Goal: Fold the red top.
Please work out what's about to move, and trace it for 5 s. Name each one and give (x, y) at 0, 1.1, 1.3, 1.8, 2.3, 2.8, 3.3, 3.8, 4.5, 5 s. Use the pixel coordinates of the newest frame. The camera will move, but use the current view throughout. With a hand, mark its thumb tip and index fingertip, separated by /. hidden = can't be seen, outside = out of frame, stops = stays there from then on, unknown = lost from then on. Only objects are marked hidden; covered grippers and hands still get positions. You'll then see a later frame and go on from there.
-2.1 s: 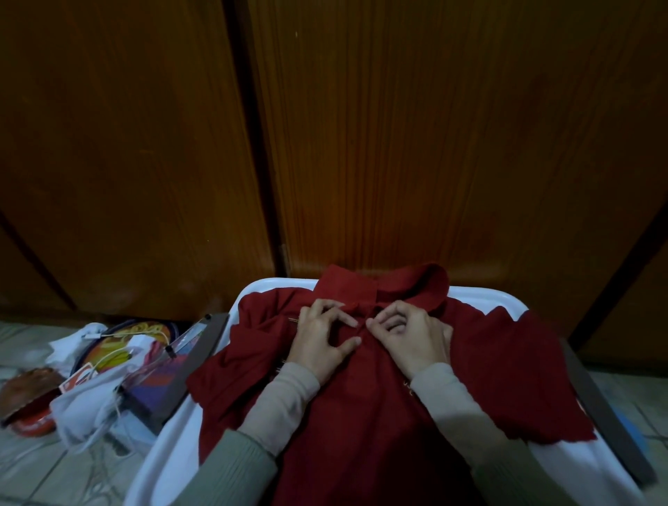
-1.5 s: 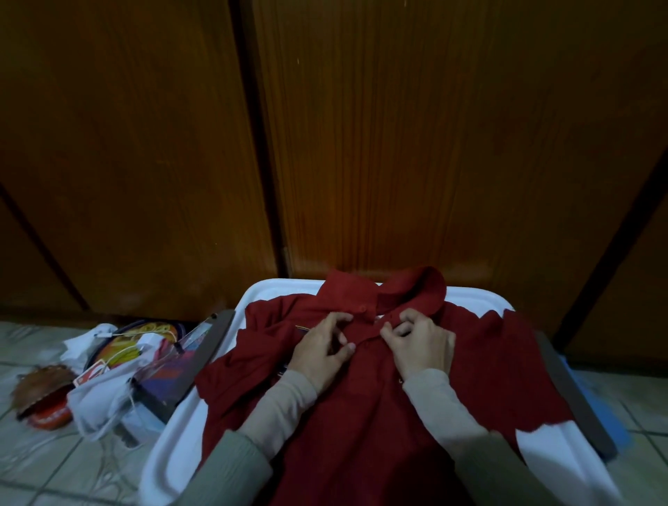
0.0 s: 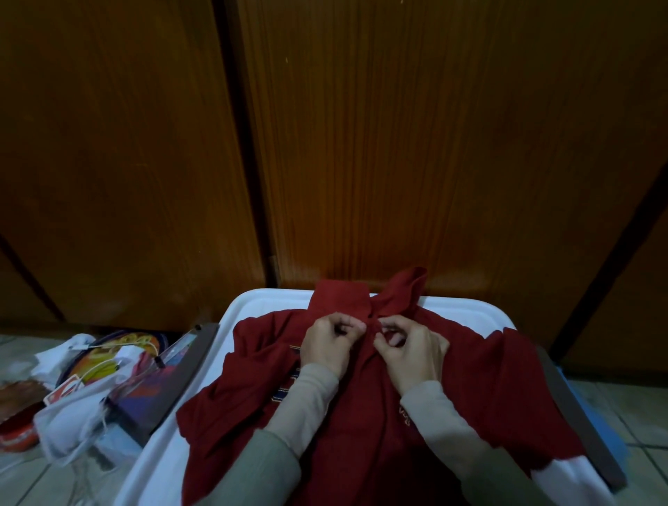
red polo shirt: (371, 407) (370, 408) (369, 407) (371, 408) (370, 409) (368, 410) (368, 410) (368, 412) (365, 435) (365, 435)
left hand: (362, 327)/(365, 329) (361, 324)/(363, 326) (363, 326)/(364, 327) (372, 327)/(367, 326) (361, 323)/(358, 328) (359, 330)/(352, 335) (362, 326)/(354, 321) (348, 318)/(343, 305) (355, 350)/(350, 311) (353, 377)/(362, 335)
right hand: (372, 328)/(371, 319) (364, 325)/(364, 324) (363, 329)/(368, 326) (360, 331)/(369, 332) (361, 324)/(367, 332) (365, 328)/(364, 335) (370, 319)/(371, 327) (374, 332)/(371, 316) (383, 361)/(381, 326) (365, 379)/(362, 336)

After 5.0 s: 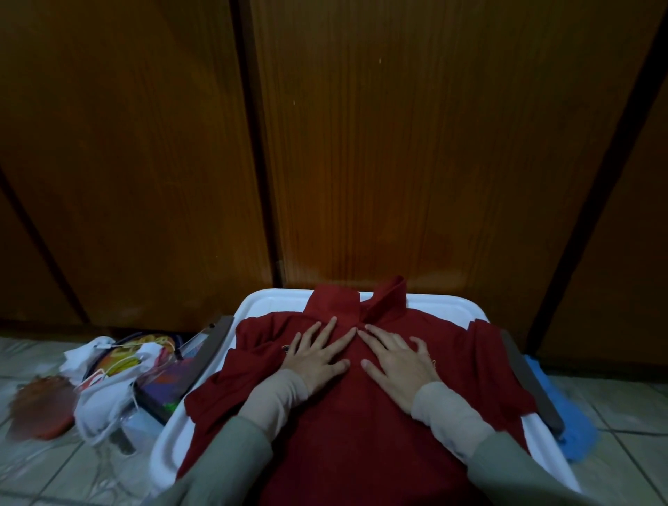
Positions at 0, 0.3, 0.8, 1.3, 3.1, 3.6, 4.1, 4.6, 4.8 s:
left hand: (348, 358)/(356, 324) (350, 359)/(355, 325) (344, 351)/(344, 316) (343, 298)/(333, 306) (306, 309)/(308, 306) (301, 304)/(310, 302) (334, 290)/(317, 292) (299, 283)/(298, 278) (299, 288)/(305, 285)
right hand: (358, 358)/(356, 324) (358, 356)/(352, 318) (363, 335)/(366, 325) (388, 292)/(403, 308) (401, 298)/(401, 308) unknown

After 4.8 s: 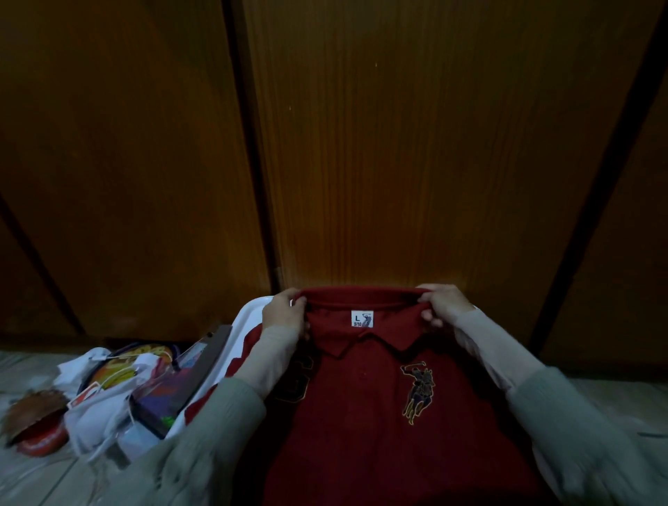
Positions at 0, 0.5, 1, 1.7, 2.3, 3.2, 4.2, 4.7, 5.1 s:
red polo shirt: (367, 412) (363, 406) (360, 396) (363, 386) (364, 386) (365, 388) (357, 387) (355, 396) (340, 424)
left hand: (298, 296)/(304, 292) (332, 323)/(327, 296) (333, 320)/(317, 293) (390, 293)/(389, 298) (405, 326)/(396, 323) (418, 299)/(410, 308) (348, 305)/(339, 305) (330, 329)/(324, 298) (254, 360)/(282, 360)
right hand: (422, 300)/(407, 294) (392, 310)/(398, 283) (377, 319)/(402, 289) (407, 312)/(401, 285) (402, 292)/(409, 313) (402, 303)/(409, 295) (381, 326)/(374, 295) (380, 332)/(373, 296) (364, 352)/(334, 328)

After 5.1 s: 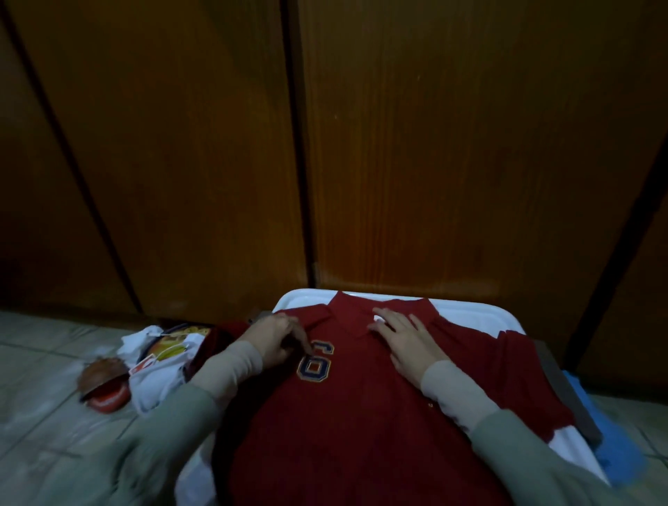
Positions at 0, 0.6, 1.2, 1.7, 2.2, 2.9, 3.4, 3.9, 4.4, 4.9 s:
red polo shirt: (367, 409) (385, 422) (402, 424) (396, 408) (424, 324) (412, 227) (417, 316) (420, 377) (411, 397) (413, 391)
left hand: (291, 345)/(315, 347) (213, 389)/(251, 355) (246, 349)/(259, 337) (316, 257)/(330, 259) (304, 169)/(310, 169) (296, 37)/(315, 60) unknown
right hand: (392, 346)/(365, 322) (207, 469)/(247, 421) (273, 377)/(263, 373) (365, 320)/(375, 289) (457, 256)/(465, 219) (610, 130)/(612, 100) unknown

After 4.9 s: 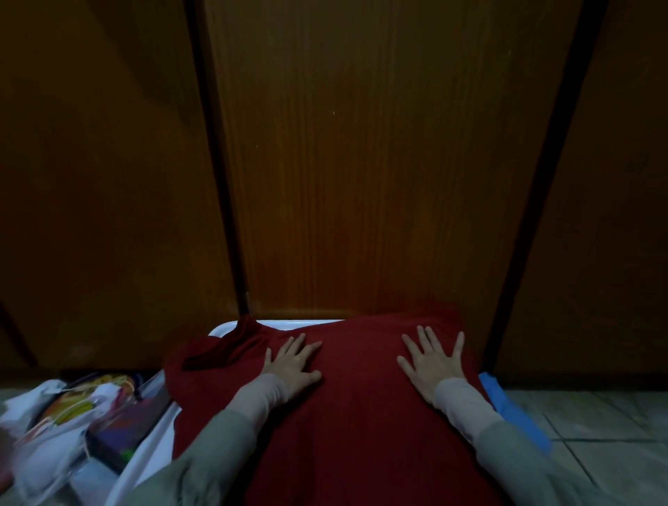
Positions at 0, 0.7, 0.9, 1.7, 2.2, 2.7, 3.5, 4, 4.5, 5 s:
red polo shirt: (355, 412) (350, 413) (356, 411) (367, 411) (332, 429) (315, 418) (315, 418) (315, 418) (315, 418) (320, 422)
left hand: (321, 370)/(322, 337) (164, 394)/(148, 376) (177, 413)/(174, 401) (223, 391)/(223, 392) (119, 384)/(104, 355) (190, 411)/(198, 385) (240, 376)/(216, 322) (261, 356)/(244, 331) (287, 349)/(264, 328) (299, 356)/(305, 321)
right hand: (400, 353)/(405, 328) (213, 425)/(234, 422) (175, 451)/(212, 426) (256, 386)/(263, 383) (205, 439)/(202, 427) (222, 426)/(213, 405) (244, 361)/(243, 324) (273, 351)/(276, 324) (335, 345)/(330, 322) (357, 339)/(364, 318)

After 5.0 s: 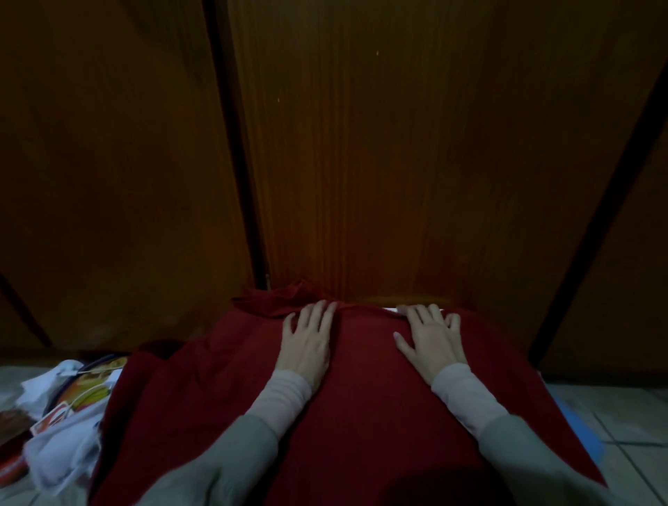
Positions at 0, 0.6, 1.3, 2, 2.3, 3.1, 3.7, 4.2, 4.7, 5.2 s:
red polo shirt: (344, 412) (341, 420) (341, 440) (321, 443) (321, 442) (324, 440) (314, 420) (323, 418) (318, 416) (329, 434)
left hand: (327, 349)/(333, 310) (326, 353)/(341, 321) (328, 361)/(335, 341) (446, 415)/(443, 384) (424, 404)/(439, 385) (443, 398)/(445, 380) (525, 366)/(497, 369) (511, 339)/(495, 353) (492, 354)/(470, 352) (352, 365)/(344, 343)
right hand: (391, 331)/(399, 307) (414, 367)/(415, 331) (500, 400)/(490, 350) (544, 427)/(545, 386) (584, 441)/(576, 405) (608, 438)/(583, 440) (554, 379)/(558, 391) (580, 373)/(588, 364) (562, 391)/(576, 386) (411, 388)/(403, 377)

